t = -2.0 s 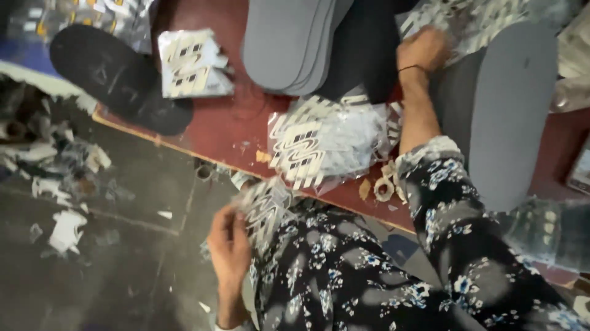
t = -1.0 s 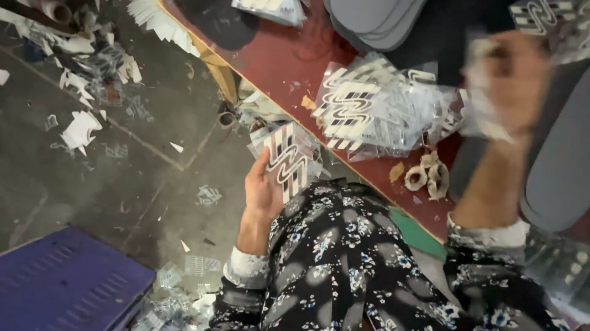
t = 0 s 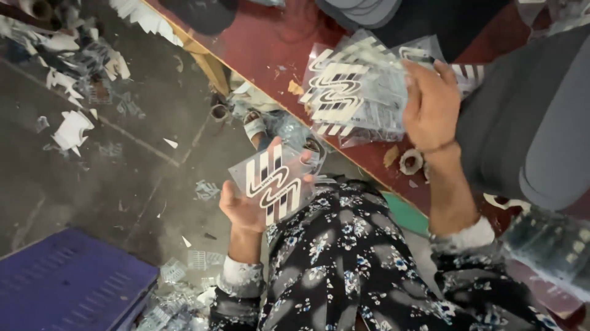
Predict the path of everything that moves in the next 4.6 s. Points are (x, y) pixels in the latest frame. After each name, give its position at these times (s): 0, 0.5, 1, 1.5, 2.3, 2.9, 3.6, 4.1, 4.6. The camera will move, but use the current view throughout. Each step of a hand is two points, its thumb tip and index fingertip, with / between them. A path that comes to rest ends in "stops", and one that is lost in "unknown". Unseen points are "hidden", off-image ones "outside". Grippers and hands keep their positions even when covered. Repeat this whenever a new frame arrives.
stack of clear logo transfer sheets: (275, 186) (280, 185) (288, 171) (284, 184) (282, 178) (278, 179) (284, 182) (289, 180) (289, 170)
clear sheet with striped S logo: (464, 79) (464, 79) (464, 79) (464, 79) (464, 79) (464, 79) (455, 127) (449, 158) hidden
left hand: (225, 178)/(275, 144) (243, 166)/(284, 135) (254, 163)/(290, 132) (255, 173)/(278, 136) (260, 177)/(279, 133) (245, 169)/(269, 141) (240, 180)/(267, 163) (249, 180)/(279, 157) (244, 177)/(276, 156)
right hand: (402, 90)/(397, 73) (347, 121)/(338, 102) (314, 192)/(308, 185) (366, 91)/(364, 86) (361, 115)/(356, 104) (342, 115)/(339, 105) (433, 95)/(443, 79) (499, 146)/(502, 141) unknown

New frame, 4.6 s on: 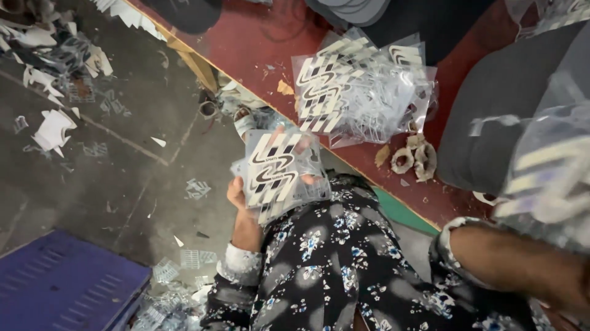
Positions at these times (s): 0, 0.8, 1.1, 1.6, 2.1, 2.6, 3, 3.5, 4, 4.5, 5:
stack of clear logo transfer sheets: (281, 173) (276, 195) (273, 188) (250, 198) (274, 190) (238, 197) (265, 190) (257, 192) (273, 192) (261, 188) (296, 208)
left hand: (237, 183)/(268, 160) (219, 188)/(269, 143) (244, 183)/(265, 139) (198, 199)/(242, 148) (247, 193)/(258, 144) (221, 212)/(214, 152) (255, 197)/(247, 142) (231, 194)/(243, 142) (245, 187)/(267, 142) (232, 188)/(251, 146) (270, 220)/(303, 182)

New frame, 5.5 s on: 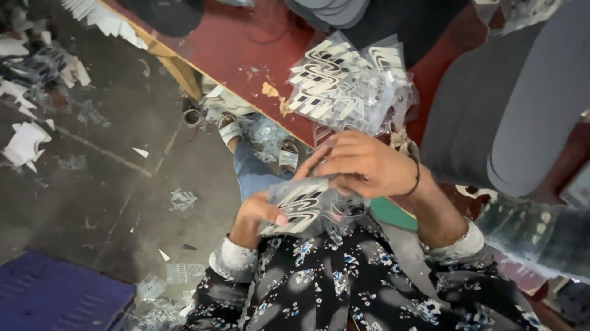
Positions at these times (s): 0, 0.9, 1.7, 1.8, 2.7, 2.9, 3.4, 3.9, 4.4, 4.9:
stack of clear logo transfer sheets: (304, 204) (280, 197) (289, 198) (287, 194) (276, 177) (276, 182) (273, 184) (267, 192) (268, 184) (274, 184)
left hand: (278, 226)/(326, 161) (232, 214)/(289, 150) (230, 176)/(282, 144) (234, 181)/(282, 145) (250, 169)/(268, 133) (254, 176)/(273, 145) (255, 173)/(258, 133) (250, 187)/(250, 139) (250, 179)/(256, 136) (239, 166)/(259, 135)
right hand: (336, 188)/(320, 174) (327, 148)/(320, 125) (300, 236)/(275, 169) (300, 235)/(270, 174) (293, 228)/(285, 200) (291, 223)/(268, 148) (329, 102)/(330, 86) (310, 129)/(309, 110) (304, 207)/(298, 196) (338, 161)/(332, 141)

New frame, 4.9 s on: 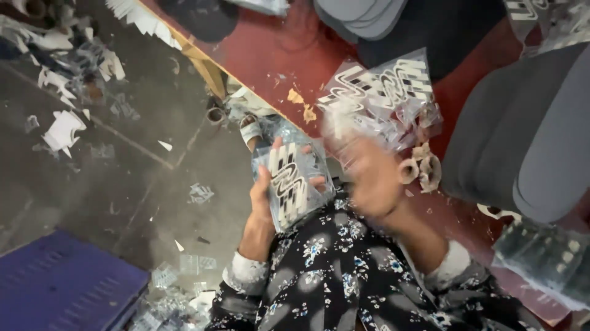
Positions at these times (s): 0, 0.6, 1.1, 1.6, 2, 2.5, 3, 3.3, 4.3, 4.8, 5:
stack of clear logo transfer sheets: (290, 184) (290, 187) (290, 177) (282, 184) (282, 180) (284, 186) (282, 187) (290, 173) (277, 196) (279, 192) (274, 190)
left hand: (258, 164)/(280, 135) (281, 184)/(293, 146) (273, 169)/(278, 135) (260, 171)/(272, 137) (256, 172)/(269, 142) (257, 166)/(273, 141) (256, 170)/(276, 144) (269, 165)/(284, 143) (247, 186)/(273, 143) (249, 190)/(277, 142) (241, 188)/(272, 139)
right hand: (355, 168)/(352, 147) (301, 215)/(295, 139) (357, 142)/(353, 133) (388, 105)/(384, 91) (326, 106)/(342, 88) (359, 138)/(352, 128) (341, 133)/(335, 121) (308, 204)/(296, 189) (314, 170)/(310, 153) (318, 153)/(314, 144) (322, 155)/(323, 131)

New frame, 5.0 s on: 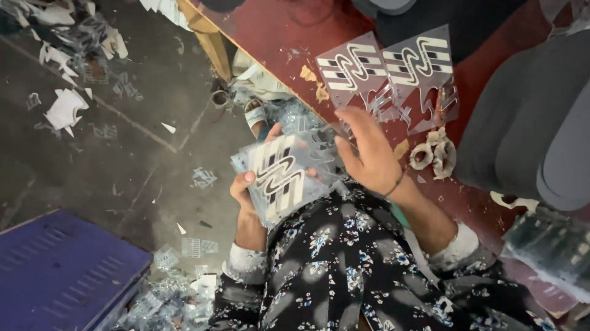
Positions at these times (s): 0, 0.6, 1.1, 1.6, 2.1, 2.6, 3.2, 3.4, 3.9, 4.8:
stack of clear logo transfer sheets: (284, 177) (279, 175) (286, 180) (308, 184) (285, 195) (260, 239) outside outside outside outside
scissors with cloth-wrapped handles: (438, 132) (438, 132) (438, 132) (436, 135) (465, 199) (373, 267) outside outside outside outside
clear sheet with striped S logo: (420, 71) (420, 71) (420, 71) (420, 71) (449, 136) (463, 106) stops
clear sheet with striped S logo: (356, 76) (348, 85) (288, 181) hidden hidden hidden hidden hidden hidden hidden
left hand: (250, 174)/(281, 125) (239, 174)/(277, 127) (268, 187)/(285, 149) (293, 193)/(312, 128) (284, 226)/(293, 161) (254, 274)/(263, 220) outside outside outside outside
right hand: (334, 142)/(335, 117) (336, 120)/(328, 99) (318, 187)/(305, 162) (415, 162)/(437, 151) (489, 221)/(460, 203) (388, 291)/(361, 252) outside/(269, 316) outside (273, 323)/(264, 305) outside

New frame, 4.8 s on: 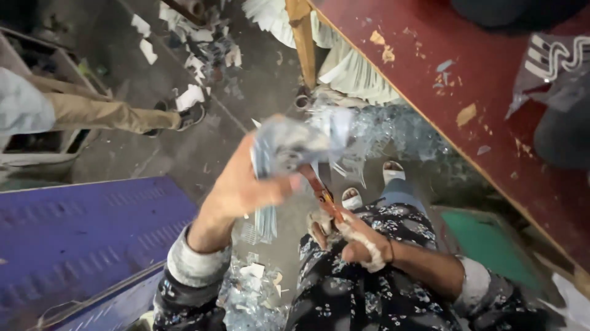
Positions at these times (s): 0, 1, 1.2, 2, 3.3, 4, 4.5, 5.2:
stack of clear logo transfer sheets: (290, 156) (379, 138) (348, 122) (354, 109) (399, 145) (382, 144) (379, 145) (400, 146)
scissors with cloth-wrapped handles: (327, 200) (374, 180) (368, 158) (378, 158) (414, 169) (407, 153) (419, 160) (436, 157)
left hand: (294, 185)/(303, 136) (387, 164)/(361, 134) (352, 139)/(338, 109) (354, 124)/(353, 91) (394, 163)/(404, 121) (364, 165)/(387, 121) (374, 170)/(377, 131) (400, 167)/(409, 123)
right hand: (353, 259)/(324, 231) (398, 253)/(359, 218) (387, 240)/(351, 196) (381, 211)/(366, 187) (398, 225)/(379, 202) (413, 204)/(389, 173) (412, 186)/(396, 156) (402, 196)/(392, 169)

